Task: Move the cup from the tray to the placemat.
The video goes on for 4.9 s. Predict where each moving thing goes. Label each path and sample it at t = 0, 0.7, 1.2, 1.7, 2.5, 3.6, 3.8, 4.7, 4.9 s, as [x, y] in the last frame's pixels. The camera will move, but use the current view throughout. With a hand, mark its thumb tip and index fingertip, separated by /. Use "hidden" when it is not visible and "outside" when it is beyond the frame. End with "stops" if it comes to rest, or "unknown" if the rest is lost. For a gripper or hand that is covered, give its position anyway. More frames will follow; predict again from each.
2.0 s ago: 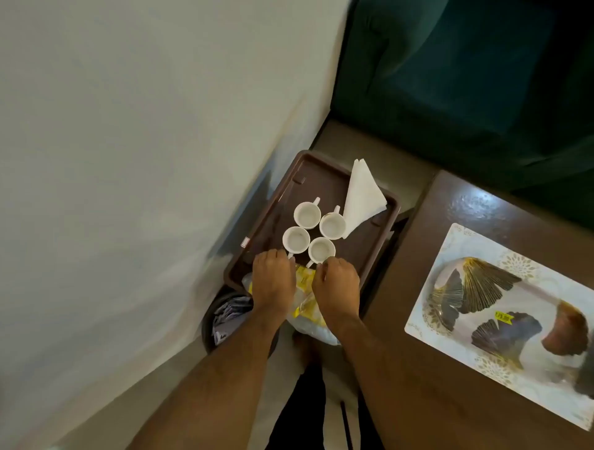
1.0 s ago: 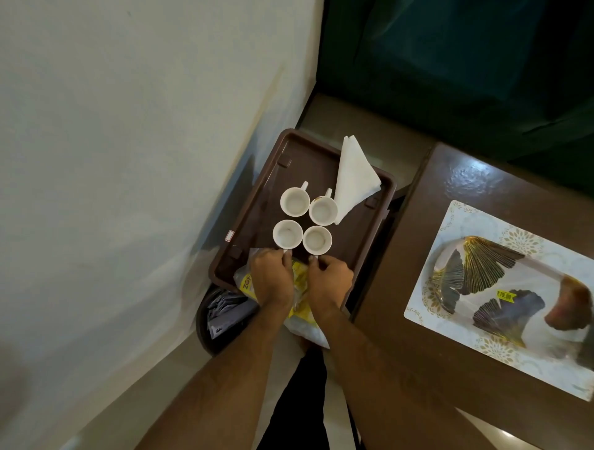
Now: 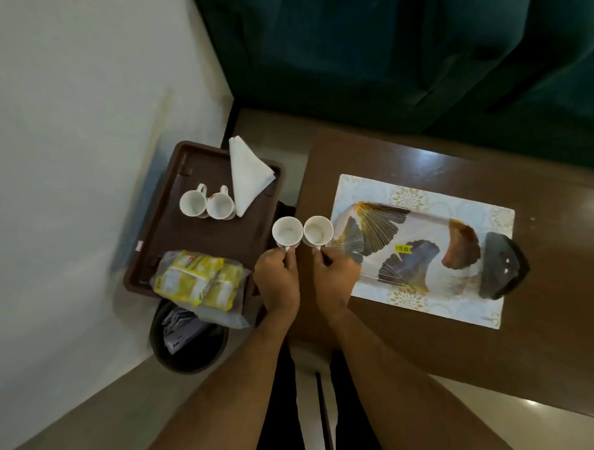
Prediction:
white cup: [288, 232] [391, 260] stops
white cup: [318, 231] [421, 263] [423, 267] stops
white cup: [193, 203] [193, 203] [193, 203] [193, 203] [193, 203] [193, 203] [193, 203] [198, 213] [198, 215]
left hand: [287, 248]/[291, 266] [388, 273]/[386, 284] [393, 275]/[389, 287] [394, 277]/[390, 286] [398, 276]/[386, 277] [224, 208]/[205, 185] [212, 220]/[194, 186] [207, 229]/[185, 206] [194, 230]/[186, 217]
right hand: [316, 248]/[312, 257] [418, 281]/[413, 288] [420, 285]/[420, 286] [418, 284]/[419, 287] [422, 285]/[436, 287] [237, 215]/[248, 181] [225, 220]/[220, 185] [241, 217]/[242, 204] [238, 217]/[239, 214]

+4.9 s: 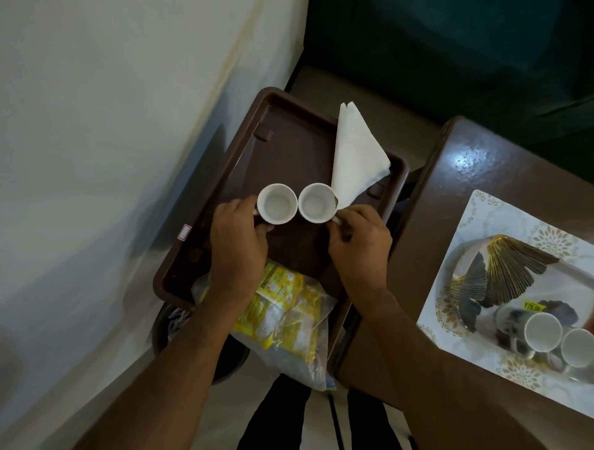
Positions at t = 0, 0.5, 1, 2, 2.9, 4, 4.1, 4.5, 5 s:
white cup: [277, 204] [285, 201] [369, 200] [563, 271] [567, 285] [560, 285] [561, 285] [554, 284] [555, 282]
white cup: [317, 203] [324, 201] [413, 205] [592, 283] outside outside stops
left hand: [267, 225]/[260, 203] [273, 217]/[274, 220] [357, 222]/[354, 223] [553, 277]/[536, 283] [589, 291]/[557, 261] [563, 305]/[571, 258] [563, 307]/[573, 259] [569, 304]/[558, 259] [570, 303]/[561, 258]
right hand: [336, 221]/[337, 217] [332, 224]/[336, 226] [413, 233]/[417, 232] outside outside [589, 318]/outside [589, 318]/outside [578, 309]/outside [579, 307]/outside

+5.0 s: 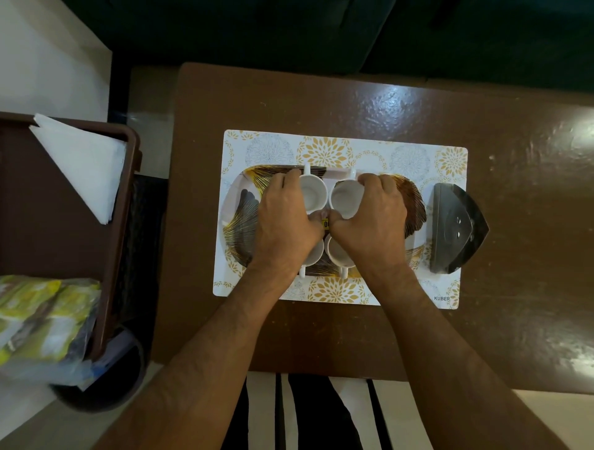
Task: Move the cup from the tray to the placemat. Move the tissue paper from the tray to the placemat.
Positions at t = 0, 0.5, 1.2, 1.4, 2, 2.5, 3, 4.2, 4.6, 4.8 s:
folded white tissue paper: [88, 164] [88, 164] [88, 164] [88, 164] [88, 164] [80, 158] [84, 165] [91, 169] [169, 180] [229, 179]
left hand: [322, 209]/[297, 168] [320, 210]/[299, 167] [319, 206]/[287, 158] [284, 189]/[253, 145] [72, 186]/[33, 149] [62, 170]/[36, 148] [57, 158]/[51, 152] [61, 151]/[62, 143] [153, 166]/[132, 153] [219, 175]/[205, 157]
right hand: [328, 210]/[361, 178] [328, 212]/[359, 182] [322, 207]/[365, 168] [294, 186]/[335, 143] [93, 182]/[104, 130] [77, 169]/[89, 133] [72, 159]/[80, 128] [82, 144]/[94, 126] [165, 160]/[163, 142] [218, 178]/[224, 150]

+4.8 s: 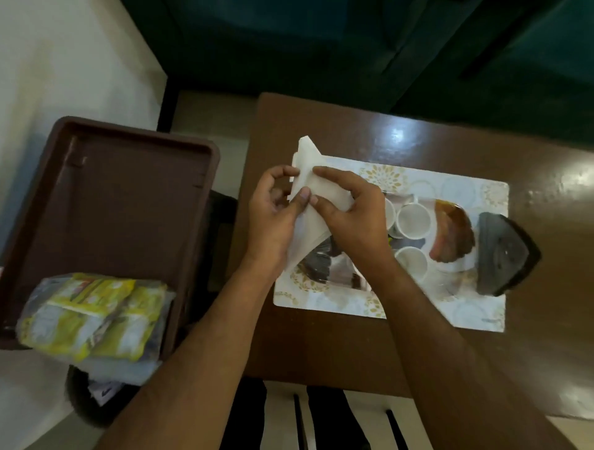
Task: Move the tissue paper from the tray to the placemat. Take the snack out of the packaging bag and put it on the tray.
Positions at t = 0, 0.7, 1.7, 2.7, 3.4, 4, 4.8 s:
folded white tissue paper: [314, 195] [524, 221] [554, 246] [549, 251] [562, 256] [562, 247] [491, 244]
left hand: [309, 191]/[295, 174] [487, 240]/[478, 217] [513, 281]/[505, 267] [500, 268]/[497, 249] [531, 245]/[537, 231] [518, 238]/[521, 226] [276, 218]/[257, 180]
right hand: [313, 192]/[319, 168] [509, 233]/[524, 193] [555, 250]/[551, 209] [549, 257]/[545, 231] [557, 251]/[544, 237] [545, 243]/[548, 239] [285, 221]/[304, 171]

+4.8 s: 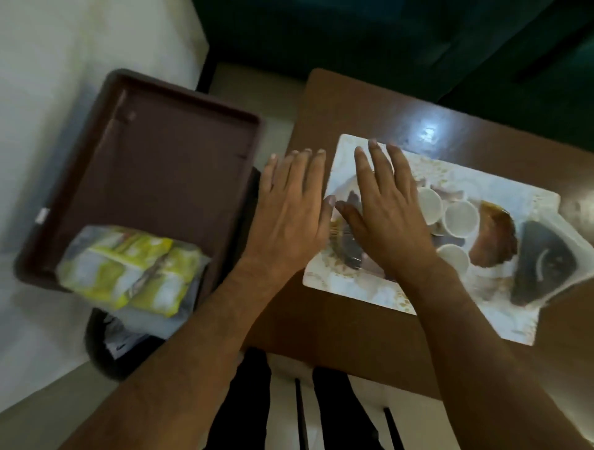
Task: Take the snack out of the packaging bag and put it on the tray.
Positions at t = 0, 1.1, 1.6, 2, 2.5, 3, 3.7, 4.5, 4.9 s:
clear plastic zip bag: [133, 274] [194, 276] [187, 205] [150, 120] [166, 158] [178, 168] [165, 136] [151, 120] [152, 99]
yellow snack packet: [113, 265] [67, 256] [85, 174] outside hidden hidden [103, 149] [106, 156] [104, 146]
yellow snack packet: [169, 280] [147, 284] [123, 248] [52, 151] [58, 159] [88, 176] [57, 164] [55, 178] [54, 174]
left hand: [331, 193]/[316, 152] [142, 226]/[153, 213] [119, 183]/[114, 159] [56, 108]/[98, 115] [110, 147]/[96, 129] [94, 138]/[120, 142] [61, 152]/[41, 132] [9, 102]/[21, 111] outside/[29, 119]
right hand: [337, 198]/[364, 149] [145, 242]/[155, 219] [144, 213]/[156, 176] [99, 178]/[125, 125] [211, 187]/[210, 170] [163, 162]/[185, 94] [124, 109]/[110, 97] [152, 129]/[145, 118] [158, 102]/[158, 92]

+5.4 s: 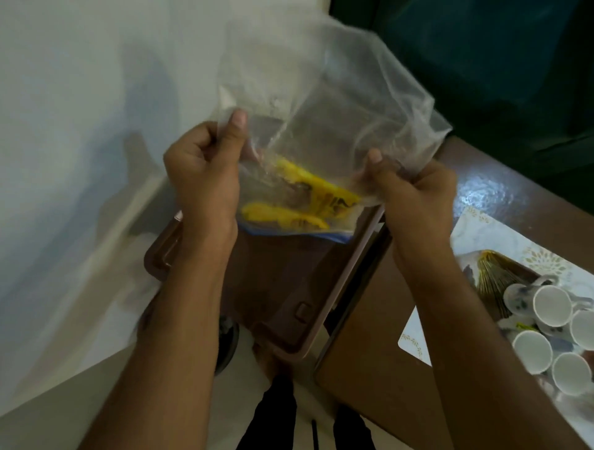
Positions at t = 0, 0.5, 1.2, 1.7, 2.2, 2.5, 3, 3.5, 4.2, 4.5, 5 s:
clear plastic zip bag: [320, 125] [325, 126] [327, 124] [324, 122] [317, 129] [318, 151] [344, 156] [302, 192] [183, 273] [149, 328] [163, 359]
yellow snack packet: [316, 188] [328, 190] [308, 211] [332, 215] stops
yellow snack packet: [283, 217] [289, 224] [272, 254] stops
left hand: [239, 114]/[248, 147] [239, 100]/[232, 134] [254, 113]/[210, 88] [226, 111]/[224, 100] [253, 176]/[237, 105] [253, 167]/[247, 122] [319, 171]/[302, 159] [302, 198]/[299, 179] [179, 284]/[164, 242] [137, 320]/[134, 322] [160, 367]/[166, 356]
right hand: [377, 153]/[371, 154] [392, 140]/[403, 140] [388, 132]/[416, 120] [411, 129]/[442, 124] [371, 150]/[415, 102] [353, 184]/[369, 156] [379, 154]/[365, 174] [299, 231]/[322, 195] [215, 271]/[198, 256] [164, 337]/[139, 309] [171, 353]/[175, 347]

